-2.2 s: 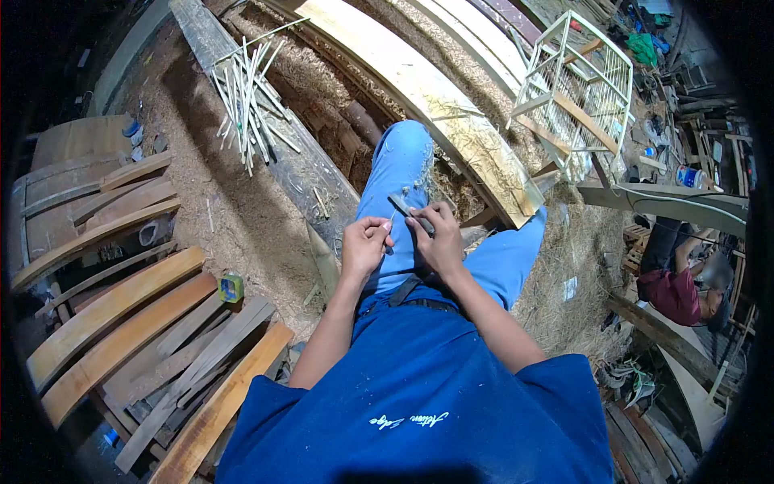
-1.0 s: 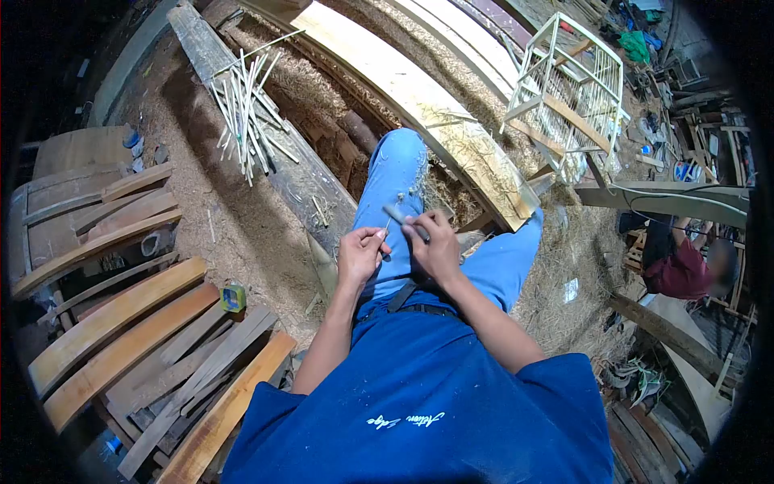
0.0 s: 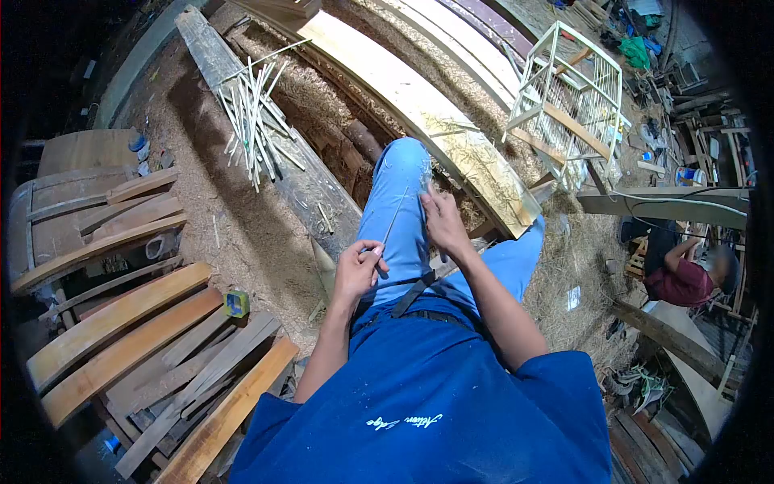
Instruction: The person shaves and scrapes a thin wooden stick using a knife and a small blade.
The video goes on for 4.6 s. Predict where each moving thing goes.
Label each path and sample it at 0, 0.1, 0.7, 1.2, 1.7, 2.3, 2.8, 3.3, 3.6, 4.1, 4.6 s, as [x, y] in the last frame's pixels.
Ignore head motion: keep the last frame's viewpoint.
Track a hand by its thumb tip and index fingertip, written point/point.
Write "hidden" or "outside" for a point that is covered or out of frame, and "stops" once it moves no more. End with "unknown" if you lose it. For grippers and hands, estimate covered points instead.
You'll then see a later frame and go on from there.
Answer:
steel knife: [432, 200] [427, 203] [405, 237] [409, 231] [413, 216] [396, 251] [413, 226] [402, 246] [403, 242] [418, 216] [407, 233]
right hand: [421, 199]/[421, 195] [421, 205]/[422, 193] [407, 241]/[413, 238] [410, 238]/[417, 235] [413, 227]/[422, 225] [402, 257]/[408, 252] [413, 235]/[419, 232] [410, 246]/[416, 244] [413, 241]/[419, 238] [416, 227]/[425, 225] [411, 232]/[420, 230]

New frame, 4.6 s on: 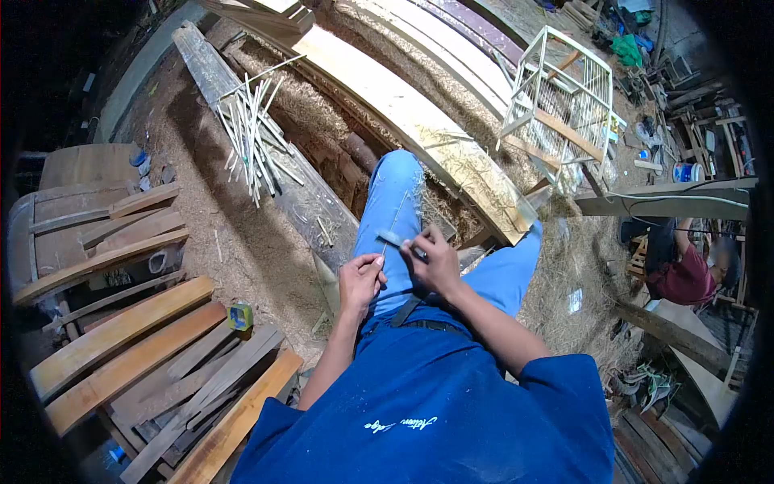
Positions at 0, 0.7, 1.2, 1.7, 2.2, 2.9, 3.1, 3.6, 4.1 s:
steel knife: [404, 244] [412, 223] [442, 192] [443, 203] [482, 282] [488, 320] [526, 305] [551, 293] [576, 279]
thin wooden stick: [392, 227] [392, 231] [396, 231] [409, 238] [459, 236] [499, 248] [495, 249] [503, 239] [504, 231]
left hand: [382, 258]/[384, 258] [383, 259]/[384, 260] [381, 263]/[383, 264] [400, 249]/[406, 252] [440, 241]/[447, 242] [454, 274]/[460, 267] [453, 271]/[458, 266] [458, 265]/[460, 257] [456, 263]/[459, 258]
right hand: [408, 243]/[416, 241] [410, 235]/[419, 233] [437, 191]/[441, 188] [425, 203]/[419, 210] [478, 267]/[465, 227] [495, 305]/[475, 255] [525, 295]/[501, 247] [542, 284]/[521, 233] [572, 266]/[563, 212]

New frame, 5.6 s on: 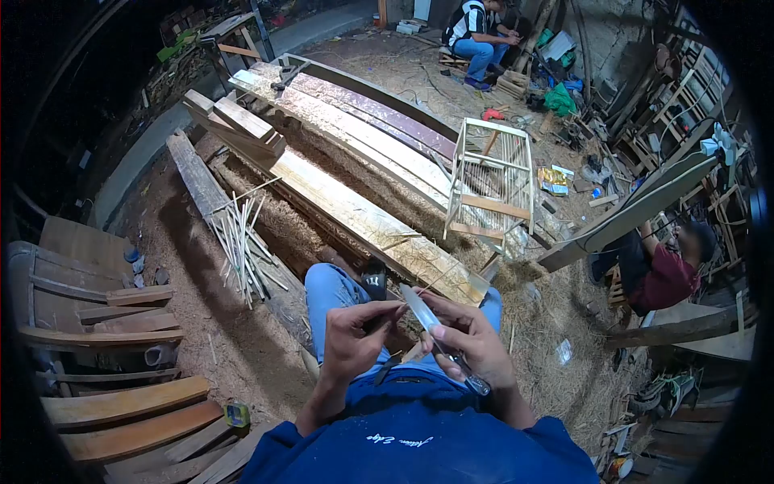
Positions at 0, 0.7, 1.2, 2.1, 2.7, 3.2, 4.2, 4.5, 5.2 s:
steel knife: [440, 338] [447, 337] [469, 324] [468, 308] [461, 323] [436, 338] [461, 319] [468, 317] [459, 285]
thin wooden stick: [435, 282] [437, 289] [432, 292] [431, 279] [431, 285] [433, 278] [428, 281] [428, 282] [366, 285]
left hand: [395, 315]/[398, 301] [399, 317]/[403, 305] [392, 318]/[396, 310] [389, 315]/[394, 310] [389, 315]/[395, 315] [395, 314]/[401, 305] [391, 313]/[396, 312] [387, 314]/[392, 314] [351, 314]/[361, 314]
right hand: [431, 331]/[415, 294] [448, 324]/[435, 291] [463, 312]/[454, 279] [463, 296]/[455, 261] [452, 311]/[438, 278] [430, 331]/[412, 301] [445, 313]/[430, 280] [457, 305]/[441, 269] [463, 257]/[452, 245]

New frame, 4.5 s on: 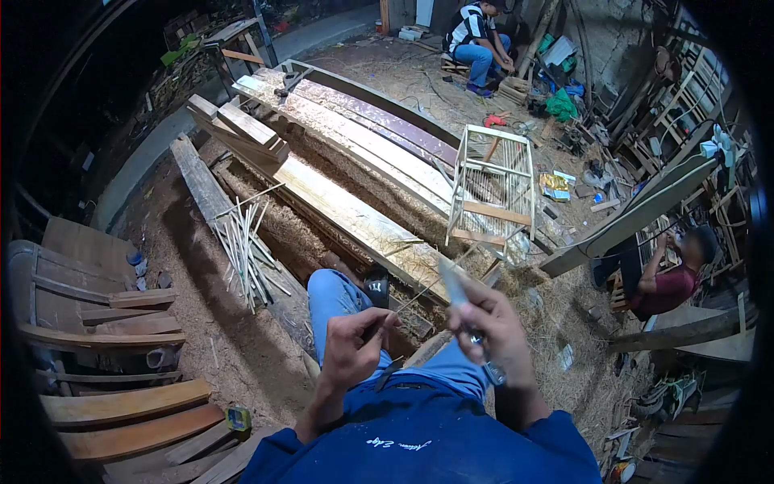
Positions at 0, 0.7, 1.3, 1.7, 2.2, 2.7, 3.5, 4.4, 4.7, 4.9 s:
steel knife: [468, 321] [460, 290] [396, 320] [392, 329] [396, 330] [397, 326] [383, 334] [374, 341] [394, 319] [392, 352]
thin wooden stick: [429, 287] [369, 290] [378, 311] [384, 305] [384, 299] [387, 309] [379, 308] [370, 310] [382, 319] [386, 320]
left hand: [388, 318]/[394, 318] [353, 319]/[363, 319] [372, 341]/[377, 344] [373, 337]/[378, 342] [379, 333]/[382, 338] [381, 343]/[385, 348] [370, 344]/[372, 348] [360, 344]/[366, 348] [374, 356]/[380, 358] [377, 360]/[383, 363]
right hand: [457, 309]/[442, 274] [464, 262]/[453, 251] [395, 322]/[392, 314] [394, 332]/[395, 325] [395, 333]/[401, 332] [397, 331]/[405, 332] [384, 333]/[390, 333] [373, 342]/[381, 343] [393, 324]/[400, 326] [391, 353]/[400, 353]

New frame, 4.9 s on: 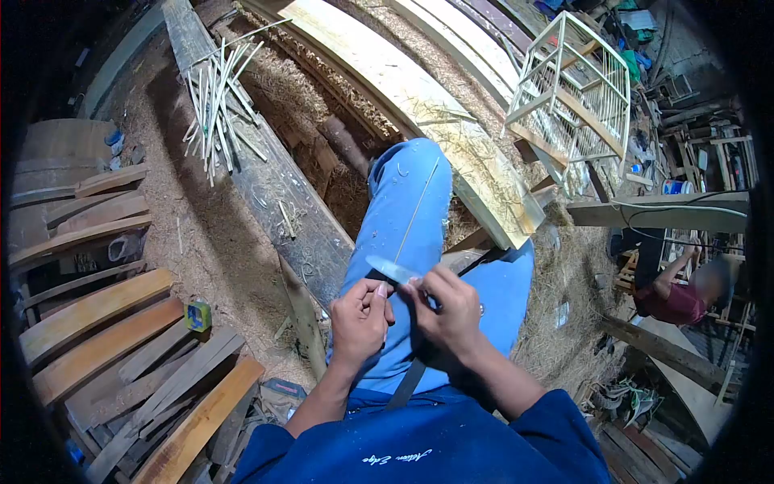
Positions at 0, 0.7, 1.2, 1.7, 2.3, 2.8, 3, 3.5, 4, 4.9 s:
steel knife: [412, 281] [420, 277] [438, 246] [421, 278] [451, 215] [379, 278] [377, 284] [390, 250] [389, 275] [400, 261]
thin wooden stick: [410, 221] [415, 227] [412, 230] [413, 223] [381, 222] [368, 218] [369, 221] [378, 218] [379, 220] [389, 215]
left hand: [383, 287]/[391, 292] [386, 296]/[392, 301] [387, 295]/[392, 300] [387, 297]/[393, 303] [360, 276]/[371, 276] [344, 279]/[345, 277] [344, 283]/[347, 289] [354, 285]/[352, 291] [360, 283]/[354, 293] [364, 284]/[363, 299]
right hand: [410, 282]/[425, 285] [416, 286]/[431, 283] [424, 266]/[440, 267] [418, 279]/[436, 279] [444, 230]/[439, 208] [379, 290]/[383, 282] [375, 289]/[390, 289] [390, 260]/[405, 264] [390, 279]/[407, 281] [401, 262]/[416, 266]

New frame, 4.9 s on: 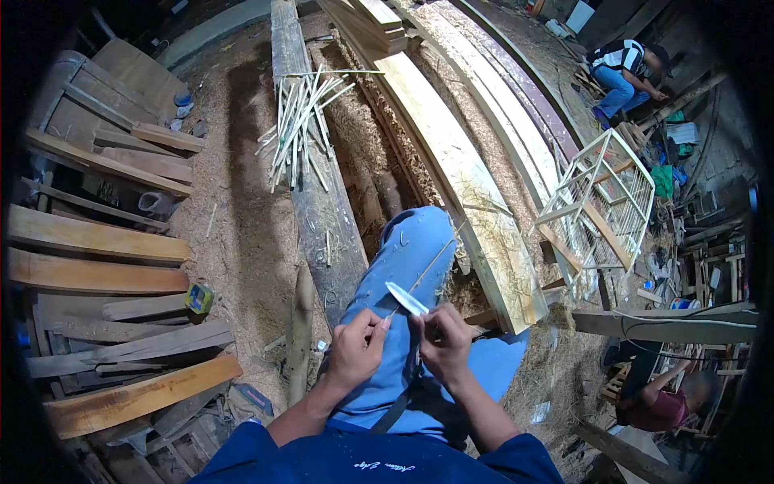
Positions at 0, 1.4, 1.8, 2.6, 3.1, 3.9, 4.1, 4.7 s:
steel knife: [421, 311] [408, 339] [429, 315] [439, 295] [453, 271] [476, 246] [477, 251] [454, 346]
thin wooden stick: [424, 272] [418, 278] [421, 278] [418, 282] [413, 286] [422, 301] [424, 304] [437, 327]
left hand: [387, 320]/[380, 332] [380, 324]/[378, 333] [383, 328]/[382, 335] [383, 331]/[383, 338] [382, 333]/[381, 342] [380, 338]/[380, 346] [391, 341]/[389, 343] [417, 327]/[421, 330]
right hand: [421, 312]/[433, 319] [404, 343]/[418, 348] [424, 322]/[438, 328] [440, 298]/[454, 306] [452, 276]/[466, 287] [461, 249]/[461, 253] [457, 250]/[458, 260] [446, 343]/[439, 323]

